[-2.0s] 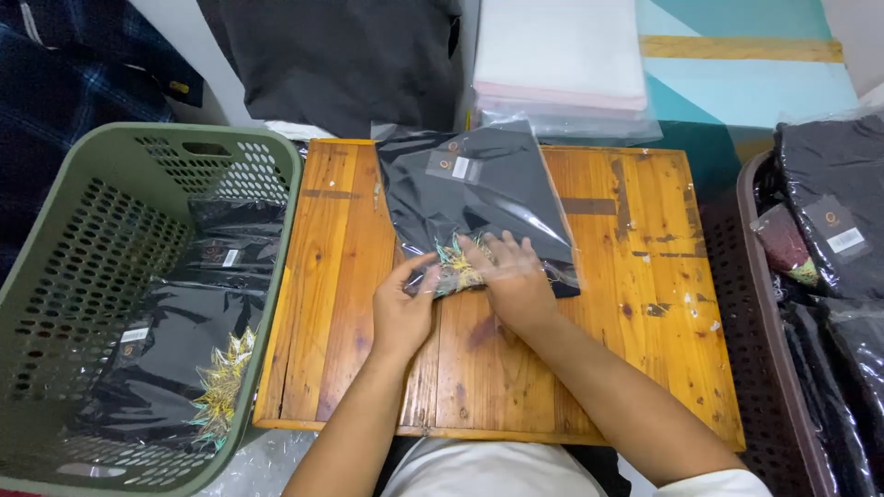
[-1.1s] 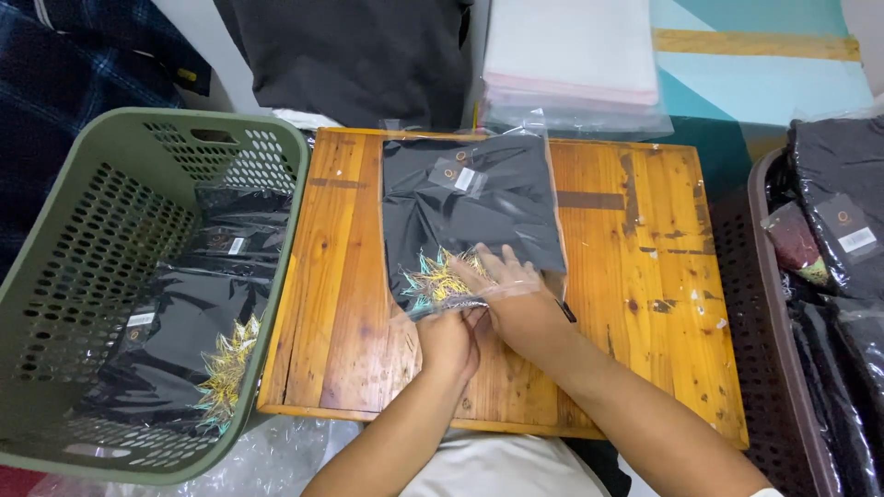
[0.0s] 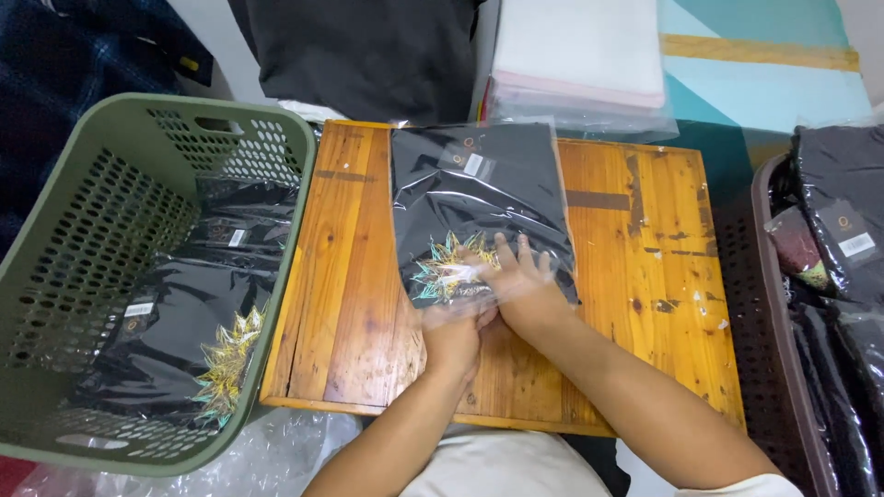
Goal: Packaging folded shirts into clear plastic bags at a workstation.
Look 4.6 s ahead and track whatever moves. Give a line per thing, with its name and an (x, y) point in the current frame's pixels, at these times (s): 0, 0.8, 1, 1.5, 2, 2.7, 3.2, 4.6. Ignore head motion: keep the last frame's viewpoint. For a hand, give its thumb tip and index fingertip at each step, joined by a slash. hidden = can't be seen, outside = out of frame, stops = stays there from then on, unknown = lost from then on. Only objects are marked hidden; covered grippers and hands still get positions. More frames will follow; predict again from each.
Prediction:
black printed shirt in clear plastic bag: (479, 214) (480, 214) (481, 218) (483, 220) (479, 220) (480, 226) (480, 230) (502, 247)
left hand: (484, 300)/(480, 291) (479, 307)/(475, 295) (447, 351)/(436, 339) (408, 315)/(395, 294) (380, 301)/(386, 290) (412, 360)/(418, 328) (402, 331)/(380, 300) (381, 245)/(371, 228)
right hand: (481, 281)/(467, 265) (480, 282)/(454, 248) (490, 316)/(461, 275) (492, 392)/(498, 348) (571, 276)/(576, 256) (512, 337)/(513, 322) (471, 377)/(466, 333) (625, 241)/(632, 202)

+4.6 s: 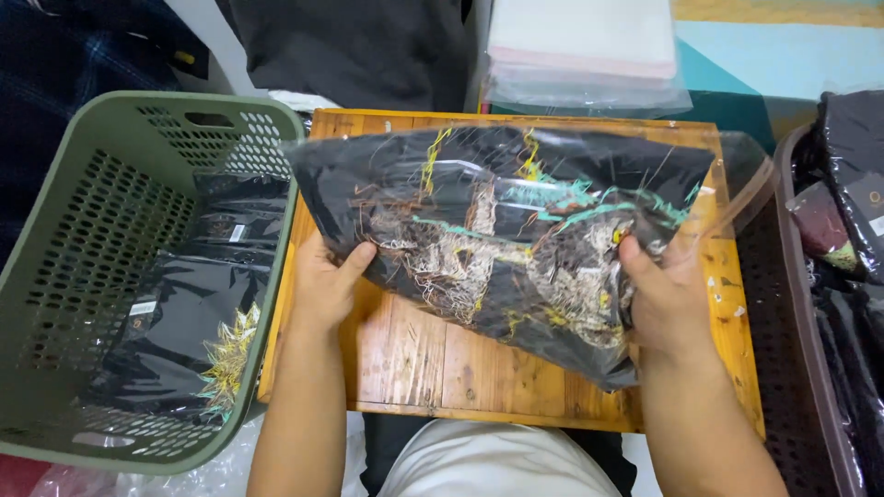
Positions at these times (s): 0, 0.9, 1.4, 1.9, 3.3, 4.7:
black printed shirt in clear plastic bag: (497, 242) (481, 271) stops
left hand: (372, 242)/(362, 224) (465, 292)/(439, 230) (571, 191)/(564, 170) (582, 171)/(581, 165) (576, 164)/(589, 160) (582, 162)/(592, 158)
right hand: (628, 232)/(635, 189) (603, 252)/(606, 246) (605, 209)/(612, 197) (594, 172)/(594, 145) (589, 168)/(590, 171) (595, 162)/(597, 168)

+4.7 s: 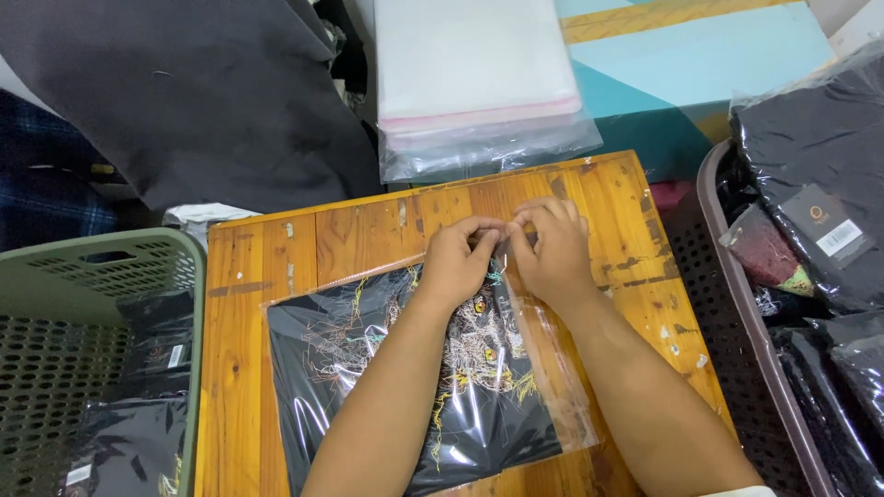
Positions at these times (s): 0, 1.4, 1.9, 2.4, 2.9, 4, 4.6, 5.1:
black printed shirt in clear plastic bag: (412, 376) (415, 373) (416, 375) (418, 377) (418, 377) (435, 366) stops
thin clear adhesive backing strip: hidden (706, 185) (744, 206) stops
left hand: (495, 232)/(506, 223) (473, 274)/(481, 243) (486, 244)/(474, 242) (487, 234)/(486, 234) (459, 238)/(447, 235) (331, 434)/(335, 426) (369, 266)/(365, 241) (362, 270)/(360, 246)
right hand: (512, 225)/(516, 230) (630, 201)/(666, 151) (517, 317)/(532, 259) (501, 314)/(521, 239) (522, 316)/(531, 265) (516, 293)/(526, 264) (503, 223)/(504, 220) (503, 228)/(500, 229)

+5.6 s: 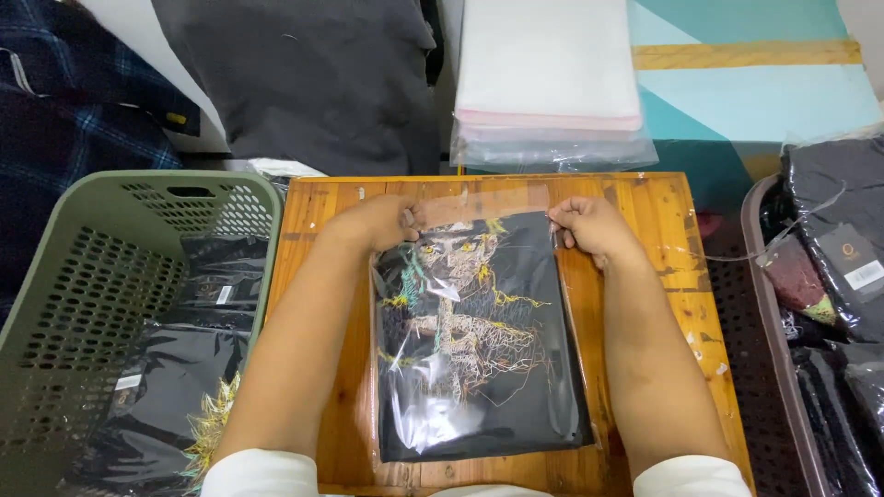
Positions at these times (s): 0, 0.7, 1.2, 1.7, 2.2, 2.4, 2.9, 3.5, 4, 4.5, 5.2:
left hand: (416, 236)/(418, 223) (360, 224)/(360, 226) (368, 226)/(369, 221) (376, 226)/(372, 219) (380, 229)/(383, 213) (384, 231)/(383, 219) (378, 231)/(381, 219) (376, 243)/(380, 229) (373, 249)/(383, 238) (374, 249)/(385, 240) (369, 238)/(375, 232)
right hand: (558, 217)/(552, 220) (543, 213)/(546, 211) (552, 206)/(553, 200) (549, 209)/(550, 196) (546, 210)/(544, 191) (538, 219)/(540, 204) (549, 206)/(545, 198) (550, 219)/(543, 213) (558, 221)/(543, 214) (559, 223)/(545, 216) (591, 221)/(586, 182)

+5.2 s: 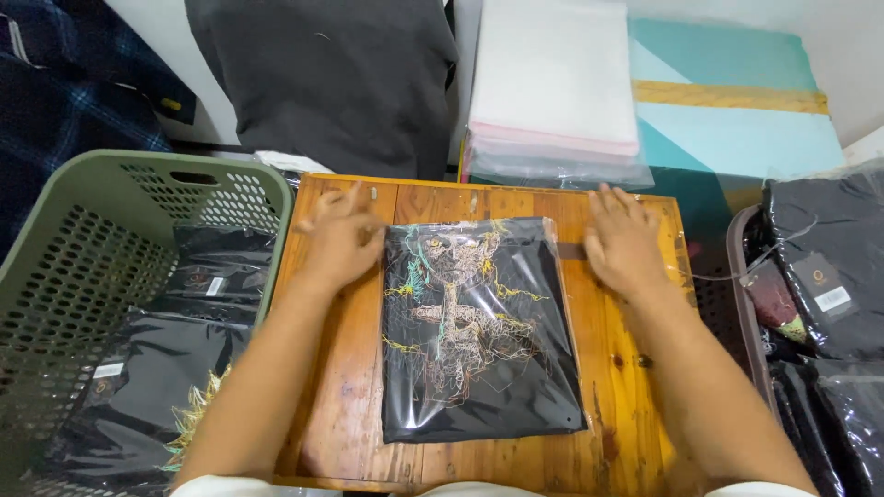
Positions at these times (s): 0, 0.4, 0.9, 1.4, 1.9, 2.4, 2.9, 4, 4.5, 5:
black printed shirt in clear plastic bag: (478, 326) (478, 323) (479, 322) (476, 322) (478, 323) (467, 336) (473, 347) (483, 333) stops
left hand: (378, 233)/(385, 228) (465, 272)/(460, 232) (471, 258)/(469, 232) (484, 253)/(488, 231) (438, 252)/(404, 223) (378, 265)/(373, 248) (348, 313)/(349, 304) (401, 287)/(381, 284) (484, 290)/(467, 251) (484, 290)/(466, 251)
right hand: (591, 232)/(588, 195) (480, 275)/(483, 232) (483, 263)/(486, 237) (489, 266)/(486, 239) (514, 262)/(550, 220) (492, 440)/(477, 397) (575, 384)/(554, 367) (586, 316)/(604, 303) (473, 330)/(500, 270) (474, 333)/(498, 270)

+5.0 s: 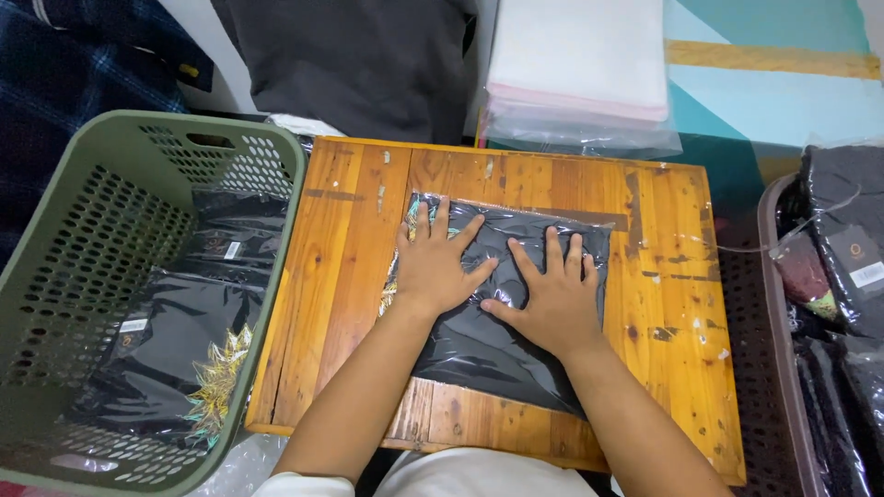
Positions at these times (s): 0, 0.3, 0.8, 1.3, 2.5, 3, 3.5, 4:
black printed shirt in clear plastic bag: (495, 300) (498, 302) (494, 296) (500, 297) (472, 303) (472, 299) (447, 298) (121, 323)
left hand: (497, 259)/(480, 220) (498, 266)/(481, 222) (500, 271)/(484, 221) (522, 395)/(530, 285) (402, 321)/(381, 350) (385, 278)/(384, 278) (353, 326)/(332, 290) (96, 418)/(72, 387)
right hand: (485, 303)/(512, 240) (532, 275)/(532, 236) (510, 329)/(524, 248) (509, 326)/(522, 250) (552, 263)/(571, 237) (550, 287)/(566, 271) (521, 245)/(522, 221) (168, 233)/(122, 208)

